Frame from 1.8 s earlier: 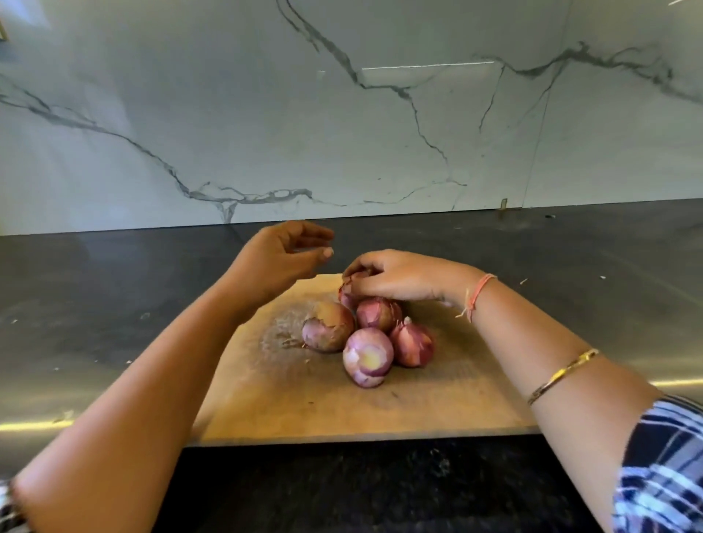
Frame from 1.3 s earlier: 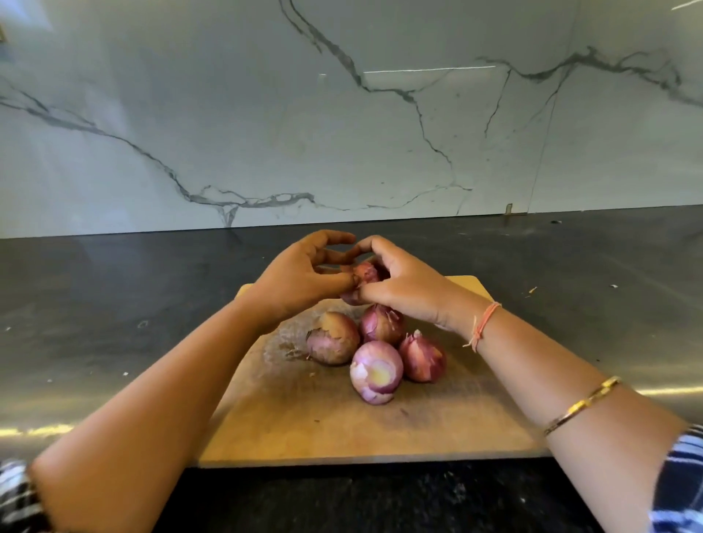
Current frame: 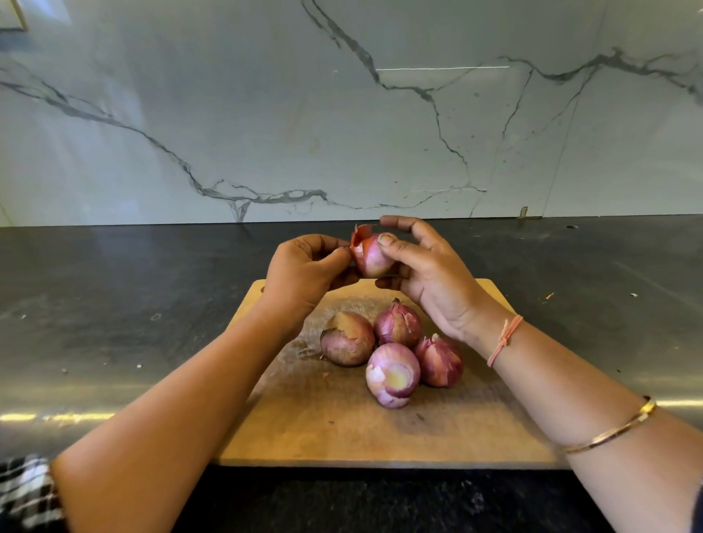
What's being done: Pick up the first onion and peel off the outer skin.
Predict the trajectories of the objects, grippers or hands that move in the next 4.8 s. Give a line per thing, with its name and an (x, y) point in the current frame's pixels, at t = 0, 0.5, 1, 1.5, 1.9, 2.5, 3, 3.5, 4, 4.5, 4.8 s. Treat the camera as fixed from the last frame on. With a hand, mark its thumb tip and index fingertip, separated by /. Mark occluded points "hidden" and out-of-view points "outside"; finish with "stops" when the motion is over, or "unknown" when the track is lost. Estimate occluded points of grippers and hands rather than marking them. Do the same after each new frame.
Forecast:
small red onion: (372, 254) (381, 262) (382, 269) (402, 257) (394, 255) (380, 255) (397, 249) (383, 259) stops
left hand: (350, 248)/(356, 253) (349, 263)/(353, 266) (360, 257)/(361, 248) (340, 283)/(353, 266) (370, 266)/(367, 252) (351, 254)/(368, 245) (330, 246)/(342, 235) (368, 258)/(373, 247) (361, 255)/(369, 250) (352, 249)/(362, 248) (348, 251)/(355, 249)
right hand: (376, 241)/(375, 225) (385, 236)/(366, 246) (361, 277)/(359, 258) (388, 257)/(393, 238) (378, 267)/(376, 236) (367, 268)/(364, 242) (399, 247)/(387, 243) (383, 265)/(371, 240) (379, 259)/(370, 238) (388, 252)/(367, 235) (392, 254)/(368, 237)

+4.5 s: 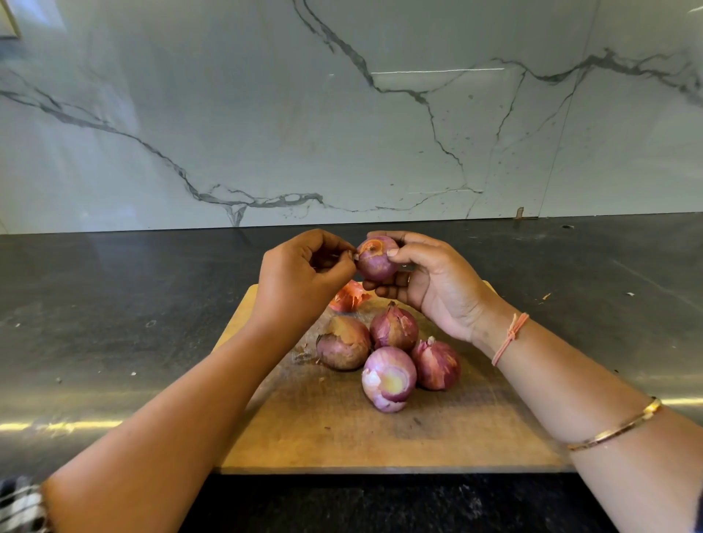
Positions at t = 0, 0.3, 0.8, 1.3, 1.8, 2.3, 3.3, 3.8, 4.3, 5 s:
small red onion: (378, 258) (378, 259) (386, 258) (383, 261) (380, 260) (377, 258) (375, 256) (381, 257) (391, 252) (375, 260)
left hand: (347, 253)/(357, 251) (344, 255)/(350, 253) (353, 262)/(351, 278) (366, 260)/(366, 245) (353, 254)/(360, 242) (359, 257)/(361, 224) (346, 256)/(337, 218) (338, 262)/(332, 230) (341, 266)/(350, 258) (368, 262)/(367, 250)
right hand: (383, 255)/(363, 238) (387, 257)/(364, 240) (392, 257)/(367, 239) (381, 260)/(372, 249) (374, 257)/(366, 247) (373, 257)/(365, 242) (378, 253)/(369, 245) (392, 250)/(377, 249) (400, 240)/(387, 242) (372, 271)/(355, 241)

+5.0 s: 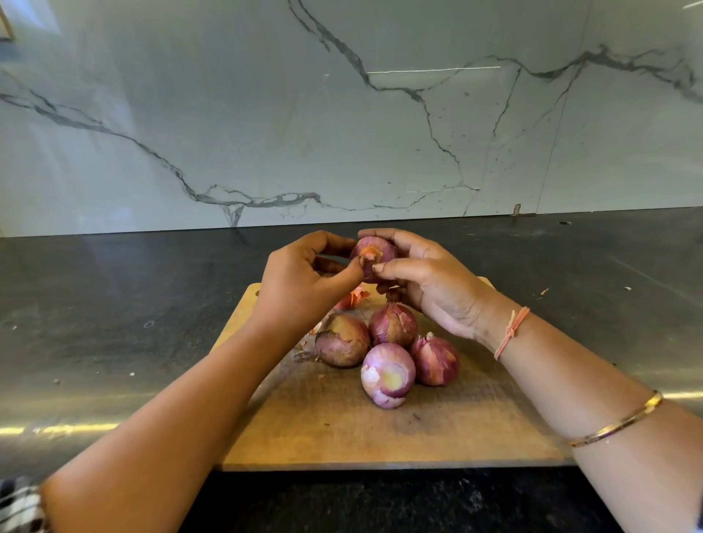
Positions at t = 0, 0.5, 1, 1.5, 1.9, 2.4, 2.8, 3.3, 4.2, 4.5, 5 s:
small red onion: (372, 257) (367, 260) (373, 254) (371, 254) (379, 249) (390, 233) (386, 244) (376, 259) (370, 254) stops
left hand: (366, 259)/(364, 247) (341, 250)/(348, 250) (360, 255)/(357, 221) (349, 253)/(336, 212) (343, 256)/(332, 219) (335, 267)/(328, 235) (356, 245)/(350, 234) (360, 251)/(365, 246) (337, 242)/(344, 241) (329, 244)/(339, 242) (317, 248)/(324, 251)
right hand: (369, 268)/(353, 238) (361, 272)/(350, 242) (363, 262)/(358, 240) (369, 258)/(364, 242) (384, 247)/(370, 236) (394, 232)/(378, 220) (389, 242)/(377, 233) (369, 259)/(357, 246) (371, 258)/(361, 230) (370, 267)/(362, 233) (371, 268)/(359, 234)

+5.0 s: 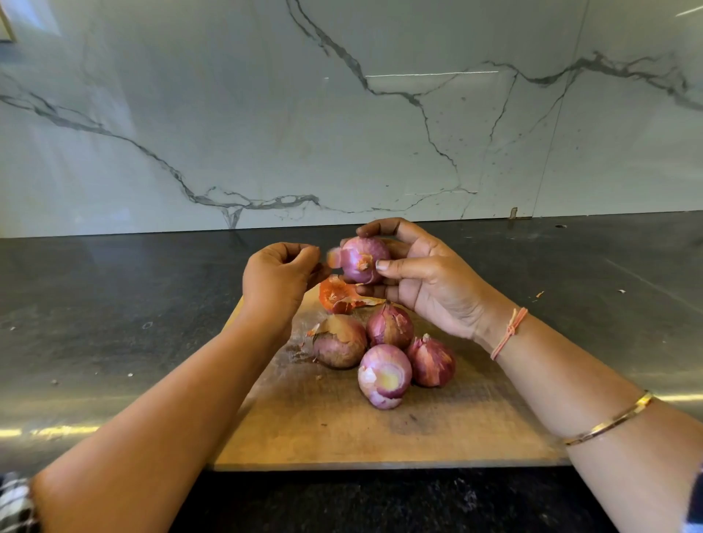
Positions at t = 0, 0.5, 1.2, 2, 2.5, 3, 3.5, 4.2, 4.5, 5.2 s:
small red onion: (365, 259) (373, 252) (388, 246) (376, 262) (374, 262) (375, 262) (372, 261) (377, 256) (375, 261) (368, 262)
left hand: (316, 250)/(322, 253) (354, 233)/(350, 247) (349, 259)/(353, 265) (358, 258)/(363, 250) (350, 253)/(357, 246) (343, 248)/(352, 241) (351, 252)/(360, 243) (359, 259)/(358, 239) (353, 261)/(361, 245) (339, 253)/(349, 246)
right hand: (368, 271)/(356, 236) (377, 244)/(365, 233) (393, 228)/(375, 233) (363, 246)/(367, 245) (363, 246)/(367, 241) (371, 248)/(366, 245) (369, 248)/(352, 245) (381, 252)/(359, 235) (374, 253)/(355, 241) (371, 254)/(349, 246)

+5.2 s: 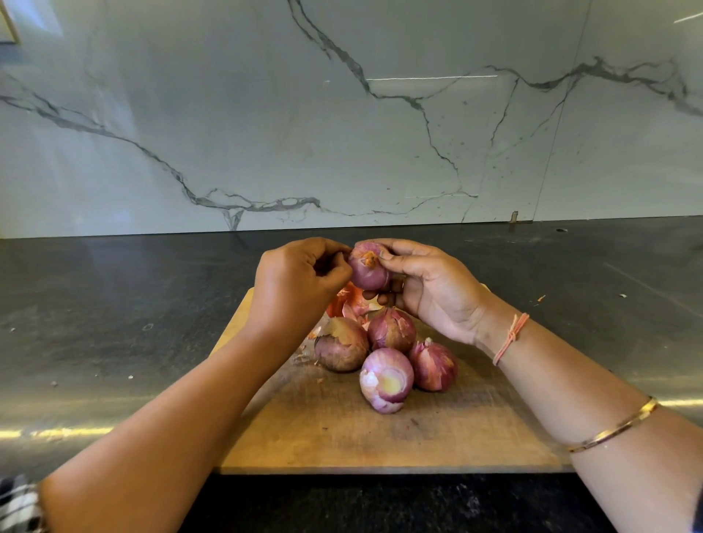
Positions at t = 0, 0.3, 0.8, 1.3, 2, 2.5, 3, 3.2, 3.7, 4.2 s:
small red onion: (370, 265) (377, 254) (379, 256) (376, 263) (372, 267) (372, 269) (370, 264) (373, 261) (371, 263) (375, 251)
left hand: (341, 256)/(351, 249) (341, 253)/(354, 250) (333, 257)/(345, 253) (361, 271)/(364, 244) (363, 268)/(365, 252) (351, 268)/(361, 258) (337, 259)/(351, 255) (335, 257)/(350, 246) (343, 253)/(346, 254) (308, 250)/(312, 248)
right hand: (374, 257)/(351, 249) (392, 246)/(372, 230) (371, 263)/(364, 251) (363, 278)/(361, 237) (361, 284)/(357, 236) (358, 286)/(356, 237) (357, 285)/(351, 239) (358, 282)/(356, 236) (350, 291)/(355, 244) (361, 280)/(364, 231)

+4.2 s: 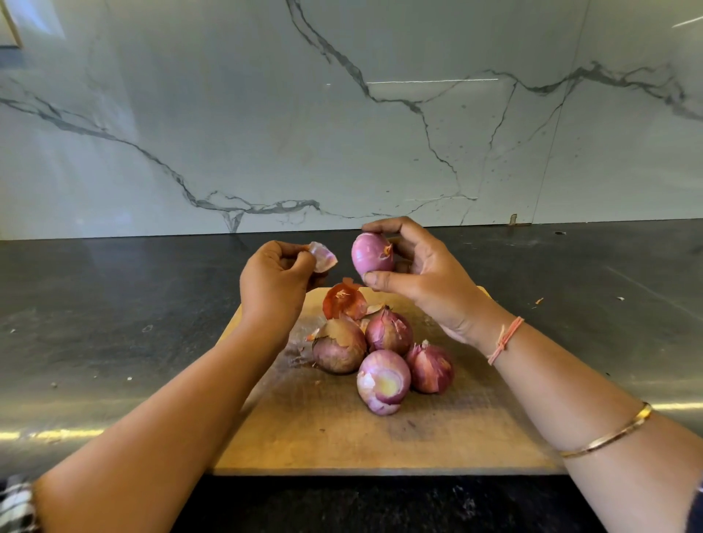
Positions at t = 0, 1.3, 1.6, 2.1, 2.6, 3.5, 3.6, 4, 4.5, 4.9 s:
small red onion: (372, 254) (376, 269) (371, 272) (375, 271) (374, 270) (371, 264) (371, 264) (374, 260) (376, 252) (390, 259)
left hand: (307, 252)/(311, 251) (361, 269)/(366, 257) (342, 265)/(355, 258) (358, 271)/(362, 254) (349, 264)/(356, 261) (354, 261)/(331, 234) (350, 257)/(325, 236) (345, 249)/(310, 233) (351, 255)/(319, 237) (361, 261)/(328, 241)
right hand: (359, 282)/(362, 233) (365, 291)/(350, 240) (362, 295)/(347, 244) (365, 291)/(349, 242) (357, 290)/(352, 241) (353, 289)/(353, 244) (350, 287)/(350, 242) (361, 285)/(355, 241) (369, 264)/(362, 226) (372, 254)/(372, 242)

